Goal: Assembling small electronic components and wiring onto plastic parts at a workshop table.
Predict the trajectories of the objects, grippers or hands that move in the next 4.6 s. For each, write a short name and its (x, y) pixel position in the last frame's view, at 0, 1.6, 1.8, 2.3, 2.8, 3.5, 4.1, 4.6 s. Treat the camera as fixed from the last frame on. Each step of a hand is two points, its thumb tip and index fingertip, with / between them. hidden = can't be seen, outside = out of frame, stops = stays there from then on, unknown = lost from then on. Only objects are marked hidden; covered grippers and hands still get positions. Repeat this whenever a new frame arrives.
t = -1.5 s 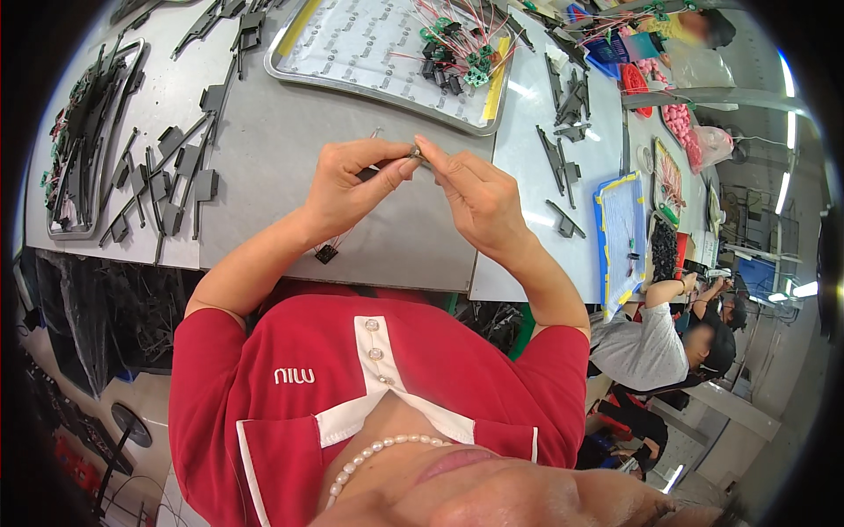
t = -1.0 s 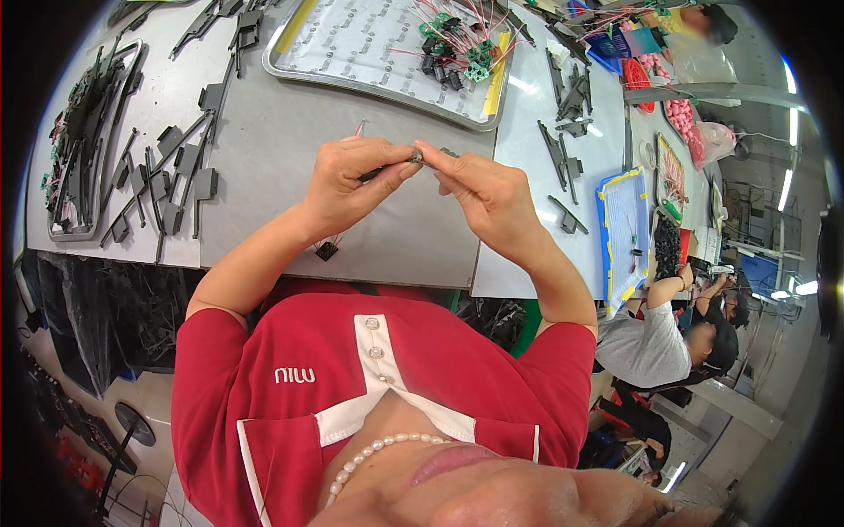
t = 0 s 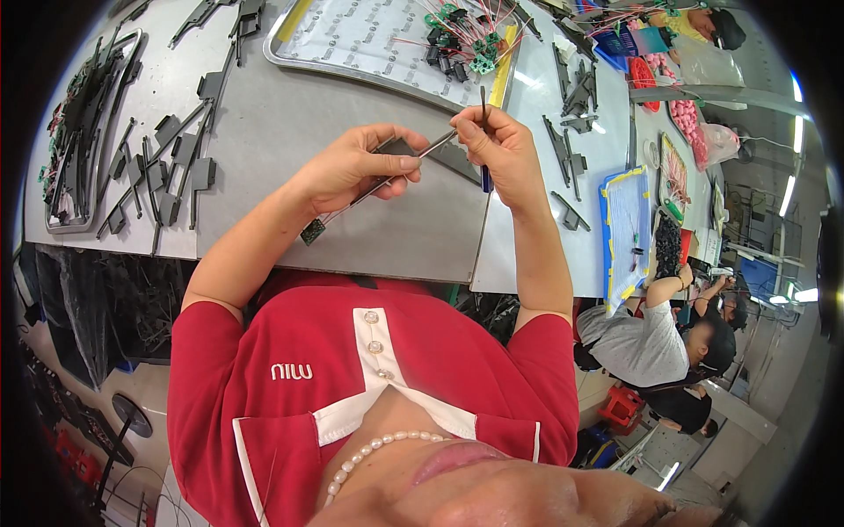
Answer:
long dark grey plastic part with tab: (400, 161) (404, 161) (403, 159) (399, 156) (397, 153) (392, 142) (386, 130) (383, 124)
small blue-handled screwdriver: (485, 148) (457, 181) (455, 177) (503, 157) (498, 168) (495, 152) (483, 142) (488, 141)
right hand: (460, 123)/(452, 122) (455, 176)/(433, 164) (455, 176)/(434, 161) (469, 168)/(429, 143) (462, 173)/(427, 141) (458, 158)/(426, 127) (445, 146)/(414, 116) (449, 137)/(428, 110)

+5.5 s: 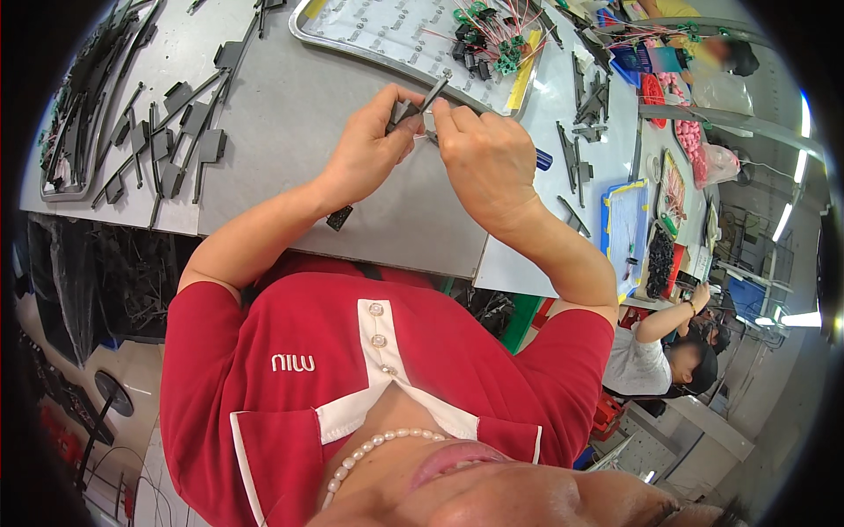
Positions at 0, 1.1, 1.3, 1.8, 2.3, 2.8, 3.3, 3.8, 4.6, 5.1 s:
long dark grey plastic part with tab: (405, 116) (386, 31) (384, 87) (355, 119) (333, 100) (168, 59) (116, 126) (205, 70) (324, 87) (320, 94)
red and white wire harness with circuit board and green speaker: (340, 215) (381, 169) (394, 201) (364, 178) (350, 180) (267, 124) (247, 149) (275, 126) (309, 144) (308, 145)
small blue-handled screwdriver: (504, 145) (457, 107) (502, 110) (486, 120) (474, 121) (464, 122) (456, 123) (474, 118) (469, 123) (466, 124)
left hand: (417, 122)/(421, 108) (331, 20)/outside (359, 65)/(408, 31) (219, 84)/(234, 62) (335, 107)/(339, 106) (166, 79)/(177, 52) (119, 138)/(125, 120) (206, 91)/(222, 55) (331, 86)/(348, 76) (321, 99)/(337, 90)
right hand: (459, 134)/(445, 110) (422, 112)/(410, 95) (474, 93)/(460, 78) (460, 95)/(443, 82) (399, 123)/(394, 83) (396, 120)/(388, 114) (431, 110)/(424, 111) (444, 114)/(433, 108) (447, 130)/(446, 128) (445, 126)/(443, 126)

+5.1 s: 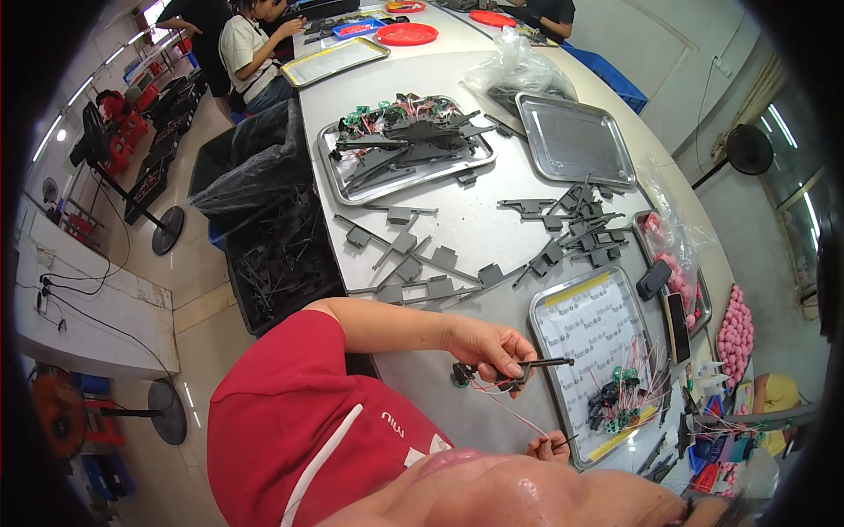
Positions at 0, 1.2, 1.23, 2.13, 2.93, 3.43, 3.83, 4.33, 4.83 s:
long dark grey plastic part with tab: (512, 370) (497, 418) (499, 414) (529, 384) (524, 406) (524, 408) (513, 415) (504, 415) (501, 418)
red and white wire harness with circuit board and green speaker: (472, 379) (482, 437) (483, 437) (480, 405) (484, 408) (489, 410) (487, 419) (482, 426) (481, 428)
small blue-handled screwdriver: (557, 447) (555, 446) (555, 445) (555, 456) (579, 437) (571, 444) (568, 454) (554, 454) (561, 462)
left hand: (511, 375)/(520, 376) (516, 434)/(513, 431) (518, 430)/(517, 427) (537, 387)/(543, 383) (554, 396)/(560, 415) (548, 411)/(556, 420) (540, 420)/(548, 429) (536, 419)/(538, 432) (535, 420)/(541, 429)
right hand: (545, 438)/(543, 437) (538, 437)/(538, 432) (538, 436)/(537, 432) (538, 440)/(543, 436) (579, 416)/(576, 402) (578, 428)/(574, 412) (559, 427)/(567, 423) (551, 428)/(558, 425) (547, 432)/(556, 427)

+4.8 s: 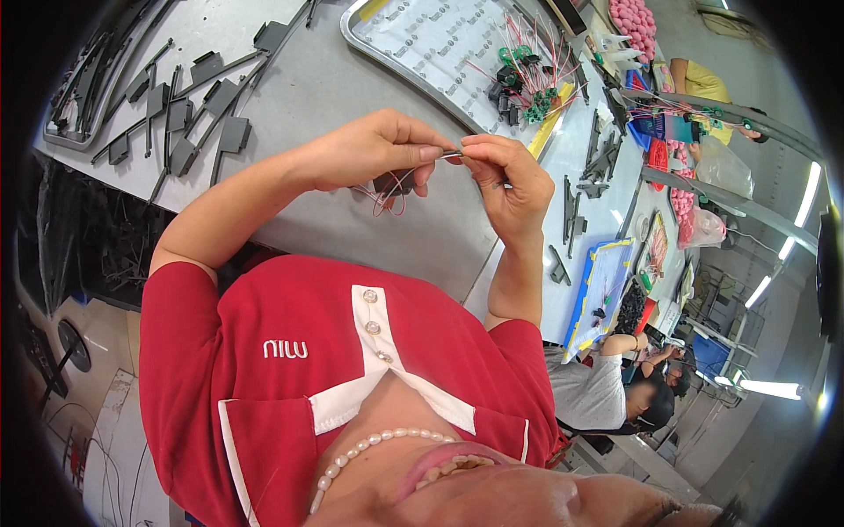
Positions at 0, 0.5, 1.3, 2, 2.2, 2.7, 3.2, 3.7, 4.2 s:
long dark grey plastic part with tab: (396, 173) (388, 179) (404, 152) (404, 150) (401, 153) (397, 133) (400, 137) stops
red and white wire harness with circuit board and green speaker: (381, 200) (374, 207) (382, 201) (384, 201) (381, 202) (388, 187) (393, 184) (396, 185) (403, 179)
small blue-handled screwdriver: (506, 186) (483, 198) (502, 175) (491, 178) (483, 176) (479, 171) (475, 175) (468, 179) (461, 182)
left hand: (438, 150)/(455, 157) (442, 152)/(448, 175) (436, 148)/(440, 152) (436, 149)/(441, 152) (434, 152)/(435, 157) (435, 134)/(443, 130) (437, 135)/(444, 130) (429, 142)/(438, 133) (430, 148)/(442, 141)
right hand: (464, 157)/(472, 146) (468, 162)/(468, 155) (463, 159)/(468, 139) (465, 150)/(463, 142) (458, 148)/(455, 143) (479, 149)/(465, 120) (456, 159)/(460, 119) (452, 162)/(456, 120) (456, 170)/(449, 130)

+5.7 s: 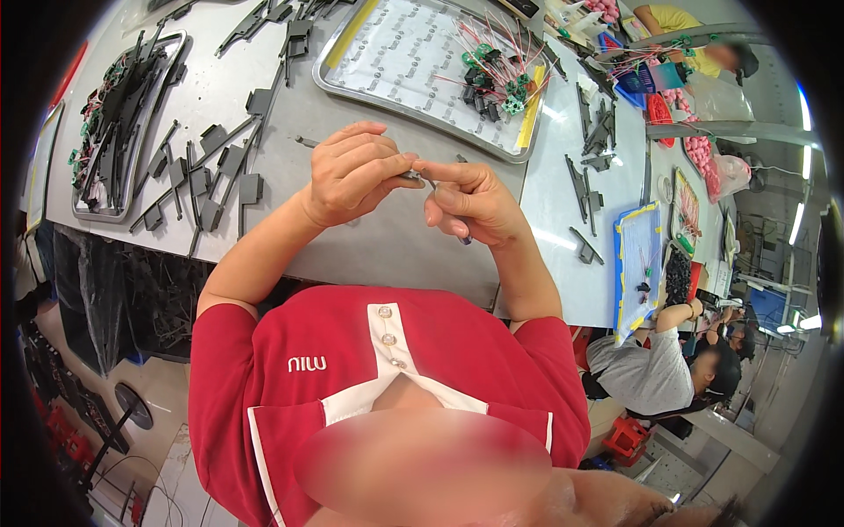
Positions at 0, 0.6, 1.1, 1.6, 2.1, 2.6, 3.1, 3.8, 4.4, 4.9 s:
long dark grey plastic part with tab: (363, 158) (380, 163) (393, 185) (410, 171) (409, 183) (408, 189) (407, 193) (410, 195) stops
red and white wire harness with circuit board and green speaker: hidden hidden (395, 206) (395, 205) (389, 222) stops
small blue-handled screwdriver: (448, 208) (454, 186) (465, 167) (491, 170) (475, 191) (475, 194) (478, 201) (468, 199) stops
left hand: (416, 179)/(413, 157) (418, 170)/(415, 163) (425, 174)/(430, 176) (414, 164)/(420, 162) (410, 177)/(416, 174) (412, 186)/(414, 184) stops
right hand: (437, 192)/(411, 164) (444, 180)/(424, 149) (440, 162)/(434, 147) (475, 146)/(470, 148) (440, 178)/(438, 169) (440, 181)/(439, 176) (434, 186)/(434, 180) (455, 195)/(434, 184) (455, 189)/(437, 182) (463, 193)/(437, 182)

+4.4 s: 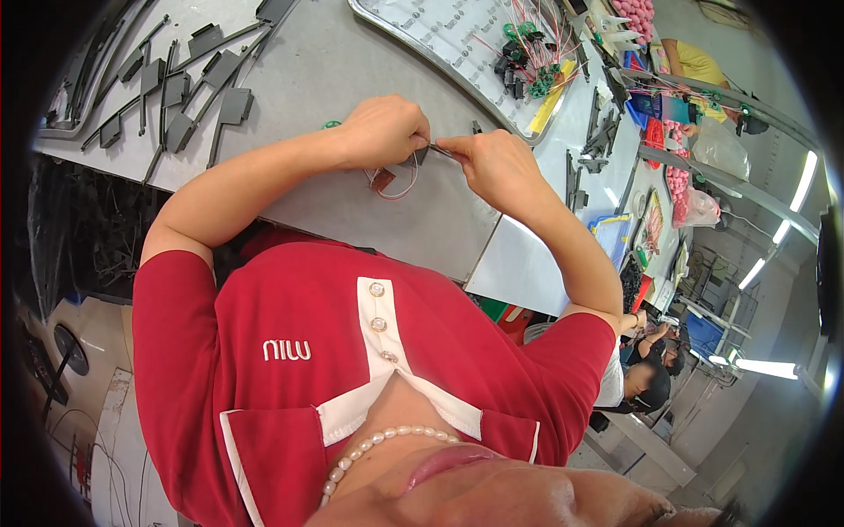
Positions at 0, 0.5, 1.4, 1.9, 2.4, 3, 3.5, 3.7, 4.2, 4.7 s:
long dark grey plastic part with tab: (414, 152) (417, 150) (416, 148) (426, 120) (504, 18) (509, 17) (515, 17) (514, 18) (498, 49) (484, 46)
red and white wire harness with circuit board and green speaker: (382, 178) (384, 178) (382, 178) (393, 164) (470, 79) (468, 37) (475, 40) (471, 53) (414, 125) (434, 133)
small blue-handled screwdriver: (472, 167) (478, 164) (488, 163) (501, 158) (557, 97) (558, 105) (562, 100) (560, 97) (556, 113) (528, 149)
left hand: (416, 140)/(414, 142) (415, 138)/(415, 140) (415, 139)/(416, 139) (432, 116)/(435, 113) (470, 36)/(477, 11) (467, 37)/(476, 29) (470, 49)/(473, 40) (476, 41)/(478, 36) (507, 43)/(515, 39) (488, 25)/(511, 48)
right hand: (464, 156)/(445, 143) (470, 162)/(445, 143) (468, 161)/(440, 143) (470, 134)/(472, 115) (538, 73)/(541, 62) (539, 71)/(542, 61) (545, 70)/(530, 61) (543, 70)/(526, 63) (539, 87)/(520, 84) (510, 131)/(508, 120)

